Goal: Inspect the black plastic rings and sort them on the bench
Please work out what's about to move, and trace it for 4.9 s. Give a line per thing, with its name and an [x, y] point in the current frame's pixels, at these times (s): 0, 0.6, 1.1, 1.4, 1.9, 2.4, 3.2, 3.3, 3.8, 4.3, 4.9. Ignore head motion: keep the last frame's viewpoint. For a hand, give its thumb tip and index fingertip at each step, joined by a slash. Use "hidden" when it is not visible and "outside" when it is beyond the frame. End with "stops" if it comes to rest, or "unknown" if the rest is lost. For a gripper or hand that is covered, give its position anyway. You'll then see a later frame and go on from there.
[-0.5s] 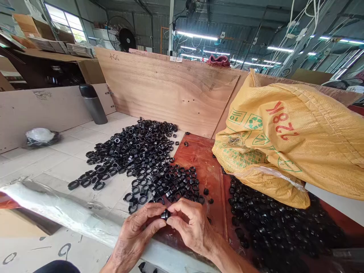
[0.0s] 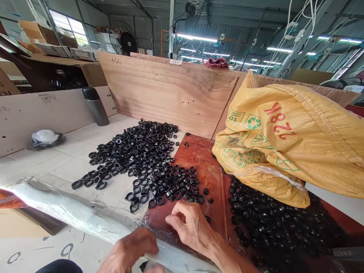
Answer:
black plastic ring: [152, 204] [162, 214] [162, 213] [161, 204] [160, 213] [167, 211] [169, 208] [169, 209] stops
small black plastic ring: hidden [202, 214] [189, 211] [169, 242] [177, 205] [174, 206] [173, 207] [173, 208] hidden hidden hidden
right hand: [170, 222]/[172, 224] [203, 227]/[207, 213] [186, 219]/[184, 211] [170, 247]/[166, 236] [174, 214]/[175, 206] [173, 212]/[174, 205] [173, 213]/[174, 207] [172, 214]/[173, 208] [173, 212]/[171, 207] [172, 208]/[175, 215] [172, 211]/[180, 225]

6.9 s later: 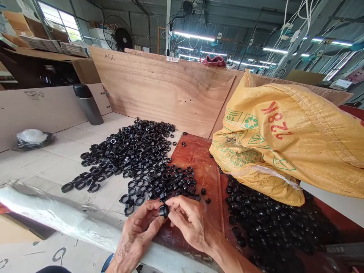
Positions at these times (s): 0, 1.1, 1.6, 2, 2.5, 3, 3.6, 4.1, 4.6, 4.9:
black plastic ring: [164, 212] [161, 220] [161, 226] hidden hidden hidden hidden hidden hidden hidden
black plastic ring: hidden hidden hidden [155, 231] [166, 219] [172, 210] [165, 210] [165, 211] stops
left hand: [162, 217]/[164, 208] [160, 225]/[161, 214] [159, 232]/[160, 219] unknown
right hand: [171, 213]/[167, 213] [165, 220]/[162, 220] [163, 229]/[161, 226] [160, 240]/[153, 226] [168, 226]/[162, 218] [171, 214]/[165, 205] [169, 213]/[165, 207] [169, 214]/[166, 207] [168, 211]/[167, 211] [170, 217]/[167, 212]

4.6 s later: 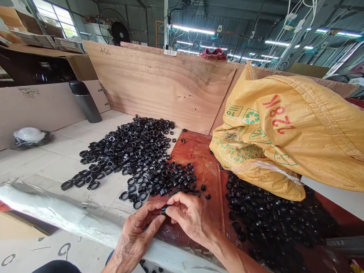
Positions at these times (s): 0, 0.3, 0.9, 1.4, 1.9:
right hand: [167, 208]/[166, 208] [169, 213]/[166, 209] [167, 211]/[165, 200] [164, 213]/[173, 223] [167, 214]/[166, 210]

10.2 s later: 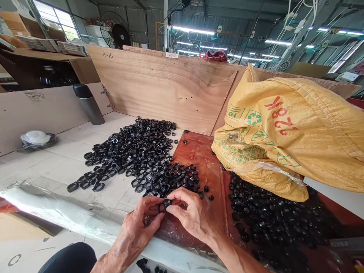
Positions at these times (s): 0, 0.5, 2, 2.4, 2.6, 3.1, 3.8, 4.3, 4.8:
black plastic ring: [162, 208] [164, 207] [163, 210] [163, 205] [163, 205] [163, 214] [160, 220] [169, 231] [162, 207]
small black plastic ring: hidden hidden hidden hidden hidden hidden hidden [182, 203] [170, 210]
left hand: [161, 213]/[160, 201] [164, 211]/[160, 204] [164, 213]/[163, 206] [161, 211]/[161, 205] [161, 210]/[162, 204] [158, 225]/[161, 215] [151, 204]/[148, 194] [166, 226]/[167, 230] [165, 206]/[164, 201]
right hand: [170, 207]/[167, 201] [168, 211]/[165, 206] [169, 206]/[170, 215] [165, 213]/[172, 221] [166, 212]/[171, 219] [164, 220]/[165, 217] [195, 192]/[190, 191] [183, 208]/[181, 204] [170, 218]/[166, 209]

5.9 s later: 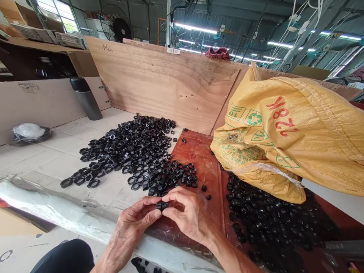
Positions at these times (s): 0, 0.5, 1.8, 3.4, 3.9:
right hand: [165, 211]/[161, 202] [164, 212]/[164, 205] [161, 214]/[172, 225] [180, 207]/[177, 202] [169, 219]/[161, 211]

